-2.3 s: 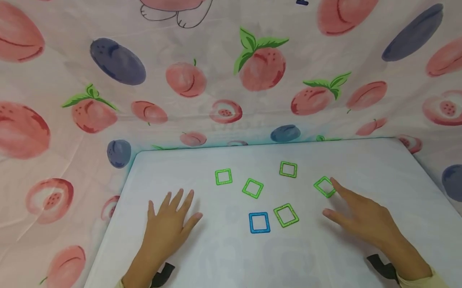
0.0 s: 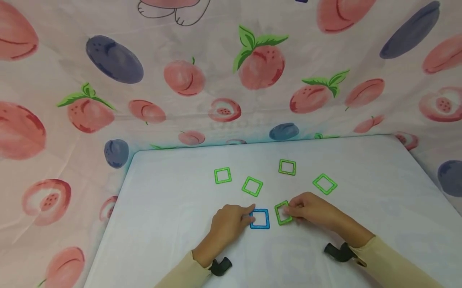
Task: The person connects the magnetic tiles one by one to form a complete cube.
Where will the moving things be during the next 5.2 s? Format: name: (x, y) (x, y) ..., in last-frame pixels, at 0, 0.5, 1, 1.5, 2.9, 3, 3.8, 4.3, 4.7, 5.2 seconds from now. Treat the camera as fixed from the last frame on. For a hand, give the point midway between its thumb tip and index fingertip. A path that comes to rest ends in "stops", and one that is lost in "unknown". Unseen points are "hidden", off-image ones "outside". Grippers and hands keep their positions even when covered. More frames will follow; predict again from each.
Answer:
green and red square magnetic tile: (284, 213) (275, 215) (271, 215) (269, 209) (260, 208) stops
green square magnetic tile: (325, 184) (325, 184) (325, 184) (325, 184) (325, 184) (325, 184) (322, 183) (322, 183) (306, 190) (287, 202)
right hand: (289, 214) (274, 216) (271, 215) (273, 213) (283, 195) (291, 191) (320, 188) (319, 191) (309, 196) (287, 203)

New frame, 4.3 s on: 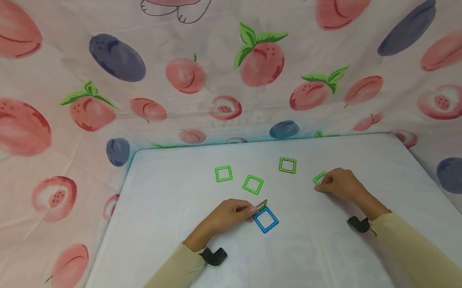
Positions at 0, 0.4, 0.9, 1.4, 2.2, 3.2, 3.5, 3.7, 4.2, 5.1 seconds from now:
green and red square magnetic tile: (261, 207) (261, 207) (261, 207) (261, 206) (260, 207) (252, 219) stops
green square magnetic tile: (322, 180) (307, 187) (288, 199) (274, 208) (272, 205) (260, 207) stops
green and red square magnetic tile: (287, 165) (287, 165) (287, 165) (287, 165) (287, 165) (287, 165) (287, 165) (287, 165) (287, 166) (285, 179)
right hand: (319, 189) (309, 193) (288, 200) (275, 207) (277, 210) (265, 207) (269, 199) (278, 178) (287, 174) (288, 189)

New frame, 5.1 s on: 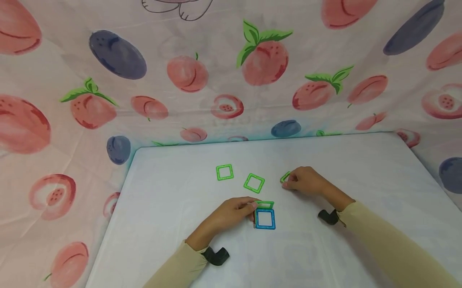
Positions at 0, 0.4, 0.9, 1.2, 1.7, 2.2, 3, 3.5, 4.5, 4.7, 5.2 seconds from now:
green and red square magnetic tile: (255, 217) (255, 217) (255, 217) (255, 218) (255, 219) (255, 219) (258, 223) (258, 223) (261, 221) stops
green square magnetic tile: (265, 205) (265, 205) (265, 205) (265, 204) (264, 205) (261, 203) (254, 206) stops
green and red square magnetic tile: (287, 178) (286, 194) (280, 212) (277, 212) (276, 211) (273, 209) (265, 203) (265, 202) stops
green square magnetic tile: (254, 183) (254, 183) (254, 183) (254, 183) (254, 183) (254, 183) (254, 183) (254, 183) (280, 185) (280, 186) (280, 203)
left hand: (260, 204) (260, 204) (259, 203) (260, 204) (261, 204) (256, 209) (255, 211) (256, 214) (256, 200) (258, 201) (260, 200)
right hand: (289, 187) (285, 198) (279, 211) (276, 211) (277, 209) (273, 210) (266, 203) (263, 184) (284, 193) (283, 191) (280, 204)

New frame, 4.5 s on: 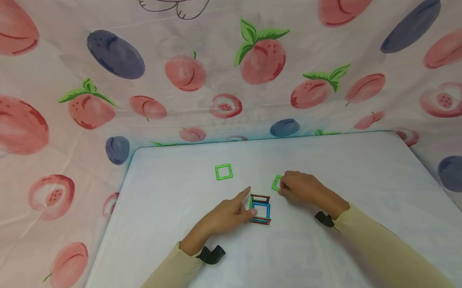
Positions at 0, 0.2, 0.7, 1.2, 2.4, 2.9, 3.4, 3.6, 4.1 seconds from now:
green square magnetic tile: (279, 184) (279, 185) (279, 202) (274, 206) stops
right hand: (283, 192) (282, 191) (279, 203) (275, 208) (272, 203) (271, 201) (271, 195) (263, 179) (232, 174)

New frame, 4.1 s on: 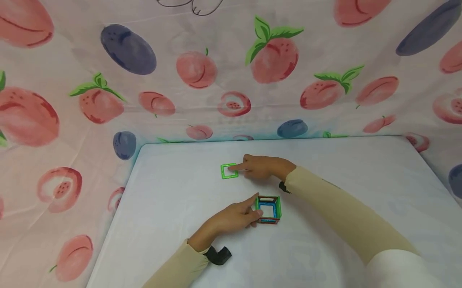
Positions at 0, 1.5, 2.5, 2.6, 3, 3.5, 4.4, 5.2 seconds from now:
green square magnetic tile: (230, 171) (268, 185) (269, 206) stops
left hand: (262, 202) (263, 201) (257, 202) (256, 203) (262, 213) stops
right hand: (238, 173) (271, 194) (279, 195) (283, 197) (277, 209) stops

